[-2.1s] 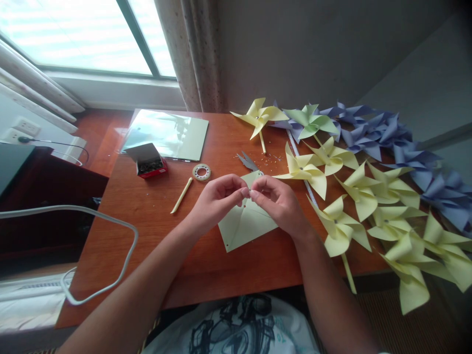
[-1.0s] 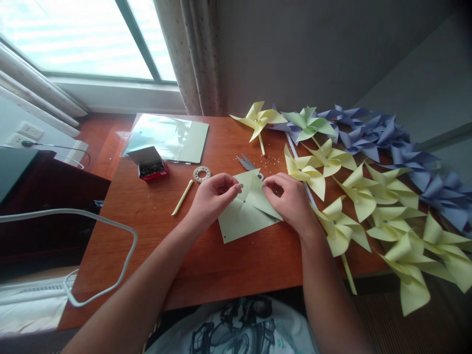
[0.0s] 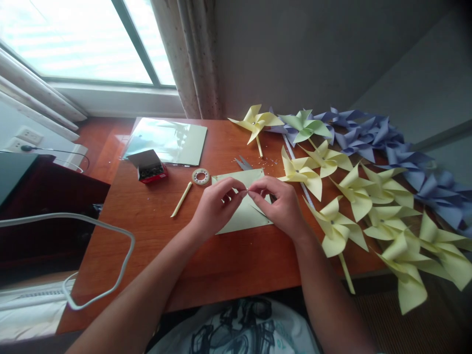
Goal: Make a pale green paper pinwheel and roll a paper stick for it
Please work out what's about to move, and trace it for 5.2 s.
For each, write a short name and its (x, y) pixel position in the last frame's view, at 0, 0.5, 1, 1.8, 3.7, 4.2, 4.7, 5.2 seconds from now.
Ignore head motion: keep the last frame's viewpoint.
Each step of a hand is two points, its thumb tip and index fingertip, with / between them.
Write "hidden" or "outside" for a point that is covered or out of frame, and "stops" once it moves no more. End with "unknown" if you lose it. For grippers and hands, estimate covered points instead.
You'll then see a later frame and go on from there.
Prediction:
pale green pinwheel paper: (243, 208) (243, 208) (243, 208) (243, 202) (238, 197) (240, 192) (241, 188) (244, 186)
small metal pin: (246, 191) (243, 194) (239, 189) (237, 188) hidden hidden hidden (248, 181)
left hand: (247, 193)/(245, 197) (245, 189)/(243, 198) (242, 188)/(238, 194) (240, 187)/(235, 193) unknown
right hand: (250, 192)/(248, 195) (249, 194)/(242, 196) (268, 180)/(261, 180) (258, 191)/(262, 177) (263, 182)/(261, 184) (263, 182)/(263, 185) (266, 180)/(265, 183) (267, 179)/(266, 182)

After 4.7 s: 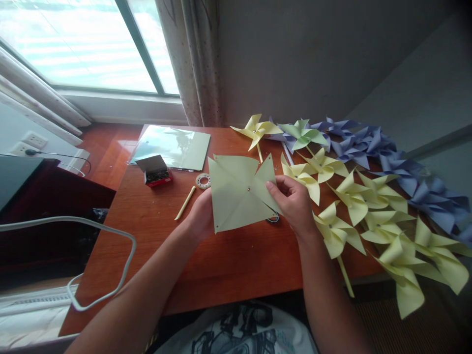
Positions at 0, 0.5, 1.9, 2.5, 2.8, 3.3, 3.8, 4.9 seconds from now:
pale green pinwheel paper: (244, 192) (247, 189) (244, 190) (235, 183) (235, 184) (240, 182) (242, 185) (235, 184)
small metal pin: hidden (251, 184) (245, 188) hidden hidden hidden hidden (236, 185)
right hand: (267, 184)/(266, 187) (268, 183)/(267, 186) (269, 183)/(269, 178) (225, 225)/(222, 217) (238, 207)/(232, 208) (250, 194)/(245, 197) (254, 191)/(250, 193) (260, 188)/(256, 186)

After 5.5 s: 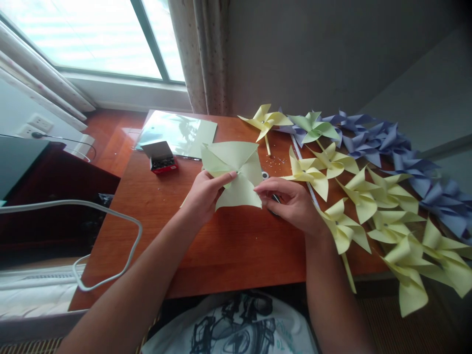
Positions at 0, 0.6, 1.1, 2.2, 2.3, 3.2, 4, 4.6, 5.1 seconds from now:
pale green pinwheel paper: (237, 172) (243, 176) (245, 176) (252, 178) (253, 178) (244, 177) (245, 176) (250, 180) (261, 198)
left hand: (241, 175)/(240, 169) (252, 186)/(250, 177) (254, 187)/(252, 177) (255, 186)/(251, 177) (254, 186)/(251, 176) (252, 185)/(250, 173) (253, 186)/(253, 174) (251, 190)/(250, 188) (255, 203)/(255, 208)
right hand: (262, 199)/(254, 192) (256, 191)/(259, 196) (259, 190)/(262, 196) (280, 172)/(286, 163) (283, 171)/(290, 164) (265, 188)/(250, 187) (266, 186)/(253, 186) (269, 187)/(259, 177) (270, 187)/(265, 166)

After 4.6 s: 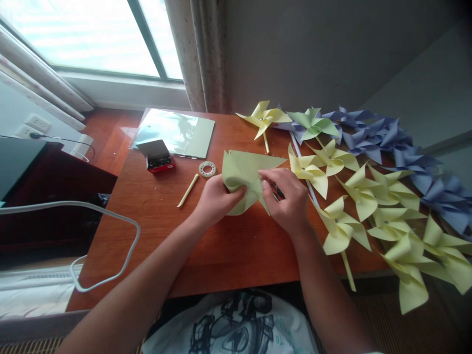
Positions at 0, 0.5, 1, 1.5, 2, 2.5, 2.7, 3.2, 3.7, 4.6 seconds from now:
pale green pinwheel paper: (248, 178) (259, 197) (259, 199) (249, 185) stops
left hand: (248, 188)/(248, 187) (253, 201)/(252, 206) (251, 201)/(250, 207) (251, 191)/(247, 194) (255, 191)/(251, 189) (255, 189)/(250, 188) (252, 190)/(248, 189) (253, 188)/(251, 185) (254, 186)/(252, 180) (253, 190)/(248, 189)
right hand: (267, 186)/(256, 176) (268, 185)/(262, 164) (269, 182)/(262, 173) (258, 186)/(259, 185) (257, 187)/(257, 184) (260, 185)/(259, 175) (259, 186)/(260, 175) (257, 186)/(253, 186) (257, 185)/(251, 186) (252, 191)/(256, 174)

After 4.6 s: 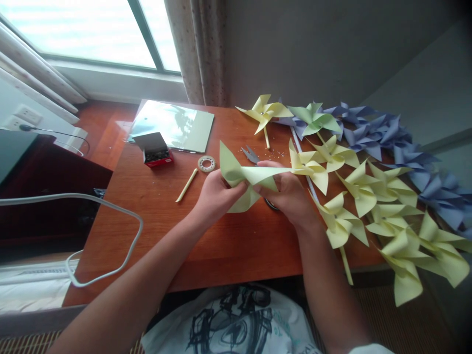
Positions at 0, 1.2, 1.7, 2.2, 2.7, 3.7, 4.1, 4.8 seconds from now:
pale green pinwheel paper: (247, 178) (250, 180) (250, 180) (255, 180) (256, 179) (258, 183) (257, 183) (255, 180)
left hand: (254, 185)/(248, 184) (261, 186)/(255, 184) (259, 187)/(252, 185) (258, 186)/(261, 176) (258, 185)/(261, 180) (261, 190)/(264, 185) (261, 187)/(263, 187) (258, 185)/(261, 175)
right hand: (252, 186)/(256, 168) (260, 183)/(262, 183) (256, 184)/(259, 176) (264, 190)/(259, 181) (264, 186)/(259, 181) (266, 190)/(261, 186) (269, 188)/(262, 186) (264, 188)/(263, 185)

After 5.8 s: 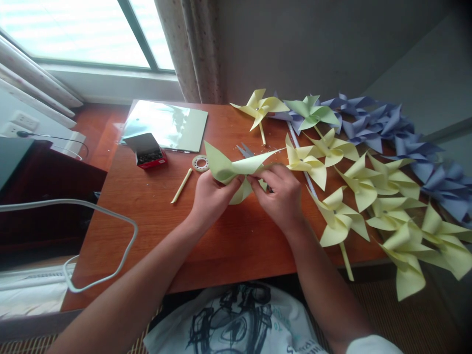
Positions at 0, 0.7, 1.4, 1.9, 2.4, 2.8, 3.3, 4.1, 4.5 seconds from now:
pale green pinwheel paper: (237, 171) (238, 171) (244, 175) (247, 180) (268, 161) (267, 161) (268, 198) (242, 210) (244, 205)
rolled yellow paper stick: (181, 186) (181, 186) (181, 186) (181, 186) (181, 186) (199, 177) (239, 156) (227, 174) (229, 175)
left hand: (249, 177)/(241, 182) (250, 179)/(246, 179) (250, 180)/(245, 176) (257, 194)/(252, 187) (198, 163)/(194, 167) (194, 175)/(189, 178) (246, 161)/(241, 156) (235, 168)/(236, 168) (235, 165)/(239, 173)
right hand: (251, 176)/(250, 181) (253, 175)/(250, 178) (258, 179)/(257, 172) (252, 186)/(254, 179) (277, 162)/(279, 154) (277, 164)/(276, 156) (269, 202)/(267, 197) (243, 198)/(238, 199) (246, 191)/(239, 192)

